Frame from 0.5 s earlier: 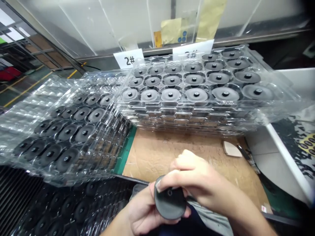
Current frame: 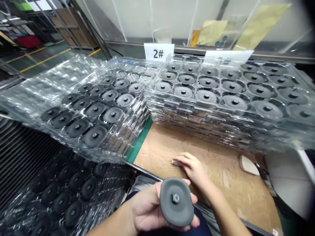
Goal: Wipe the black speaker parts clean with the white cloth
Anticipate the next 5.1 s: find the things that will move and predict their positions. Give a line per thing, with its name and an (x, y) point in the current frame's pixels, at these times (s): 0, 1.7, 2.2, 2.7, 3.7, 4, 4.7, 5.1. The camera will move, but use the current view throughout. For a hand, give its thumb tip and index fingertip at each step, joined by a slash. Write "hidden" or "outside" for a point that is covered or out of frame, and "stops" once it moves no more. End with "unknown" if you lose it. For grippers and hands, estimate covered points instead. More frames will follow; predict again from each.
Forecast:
black oval speaker part: (176, 201) (77, 218) (10, 235) outside hidden hidden hidden hidden
black oval speaker part: hidden hidden hidden hidden outside outside (209, 177) (231, 198)
white triangular wiping cloth: (176, 162) (184, 159) stops
left hand: (179, 192)/(190, 185) (81, 206)/(87, 204) (11, 224)/(8, 218) (82, 205)/(89, 192) unknown

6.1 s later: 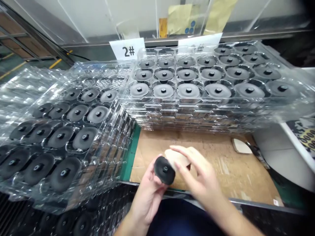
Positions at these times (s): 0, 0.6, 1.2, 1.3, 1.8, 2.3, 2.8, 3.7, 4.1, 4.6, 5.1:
black oval speaker part: (165, 170) (173, 181) (196, 183) (200, 183) (198, 167) (192, 165) (182, 161) (181, 173) (183, 171) (179, 164) (182, 168)
white triangular wiping cloth: (176, 158) (187, 191) (183, 166) (207, 149) (196, 163) (204, 163) (173, 174) (194, 175) (186, 188) (189, 176) (177, 174)
left hand: (159, 176)/(159, 155) (168, 191)/(172, 162) unknown
right hand: (178, 167)/(171, 156) (190, 194)/(177, 186) (203, 166)/(192, 167) (208, 150)/(201, 144) (201, 167)/(198, 157) (207, 166)/(200, 160) (192, 173)/(181, 161) (204, 185)/(193, 177) (205, 184)/(192, 176) (196, 174)/(189, 171) (200, 187)/(187, 180)

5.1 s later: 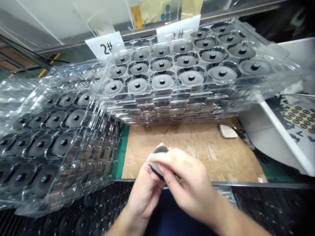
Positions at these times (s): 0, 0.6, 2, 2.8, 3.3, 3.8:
black oval speaker part: (159, 161) (161, 167) (161, 179) (159, 177) (164, 185) (159, 183)
white triangular wiping cloth: (155, 167) (166, 174) (164, 167) (180, 167) (155, 165) (165, 162)
left hand: (160, 167)/(159, 149) (158, 166)/(155, 147) (164, 189)/(164, 159) (146, 182)/(162, 158) (162, 183)/(169, 161) (152, 192)/(165, 163)
right hand: (168, 177)/(154, 172) (175, 177)/(158, 176) (184, 180)/(168, 174) (185, 164)/(180, 160) (169, 176)/(156, 171) (178, 165)/(163, 165)

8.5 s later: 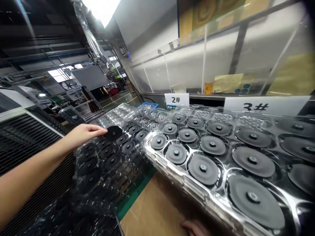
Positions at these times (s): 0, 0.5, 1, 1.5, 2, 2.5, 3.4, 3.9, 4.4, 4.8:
black oval speaker part: (113, 133) (119, 122) hidden hidden hidden hidden hidden hidden hidden hidden
left hand: (107, 133)/(106, 134) (123, 122)/(121, 119) (97, 200)/(107, 192) (167, 226)/(173, 212) (168, 225)/(173, 211) (169, 227)/(173, 211) outside outside outside/(146, 223) (126, 234)/(146, 220)

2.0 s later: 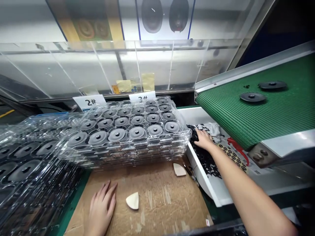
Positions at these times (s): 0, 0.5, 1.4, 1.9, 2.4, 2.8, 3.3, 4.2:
black oval speaker part: (194, 136) (198, 138) (159, 180) outside (79, 227) (75, 223) (79, 231) outside
white triangular wiping cloth: (133, 201) (133, 201) (133, 201) (133, 201) (130, 205) (118, 206) (66, 210) (107, 213)
left hand: (114, 196)/(115, 185) (114, 195)/(116, 184) (124, 201)/(134, 193) (88, 229)/(120, 229) (66, 231)/(87, 207) (62, 227)/(85, 204) (71, 232)/(93, 202) (112, 230)/(131, 219)

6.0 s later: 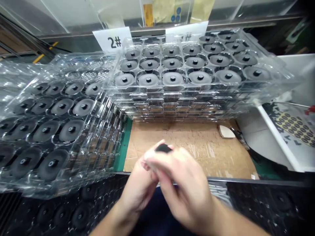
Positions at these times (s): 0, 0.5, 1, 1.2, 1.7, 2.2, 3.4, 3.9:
black oval speaker part: (163, 153) (169, 157) (179, 153) (181, 147) (194, 149) (188, 167) (160, 172) hidden
white triangular wiping cloth: (152, 163) (181, 163) (189, 164) (201, 140) (220, 149) (194, 182) (156, 157) (159, 154)
left hand: (165, 168)/(163, 144) (167, 174)/(163, 139) (183, 161)/(169, 136) (181, 154)/(170, 134) (191, 153)/(184, 135) (193, 172)/(187, 146) (159, 175)/(166, 159) unknown
right hand: (164, 166)/(152, 153) (186, 169)/(176, 161) (199, 166)/(190, 154) (203, 149)/(196, 143) (218, 155)/(213, 139) (205, 180)/(191, 171) (163, 164)/(151, 166) (177, 158)/(162, 159)

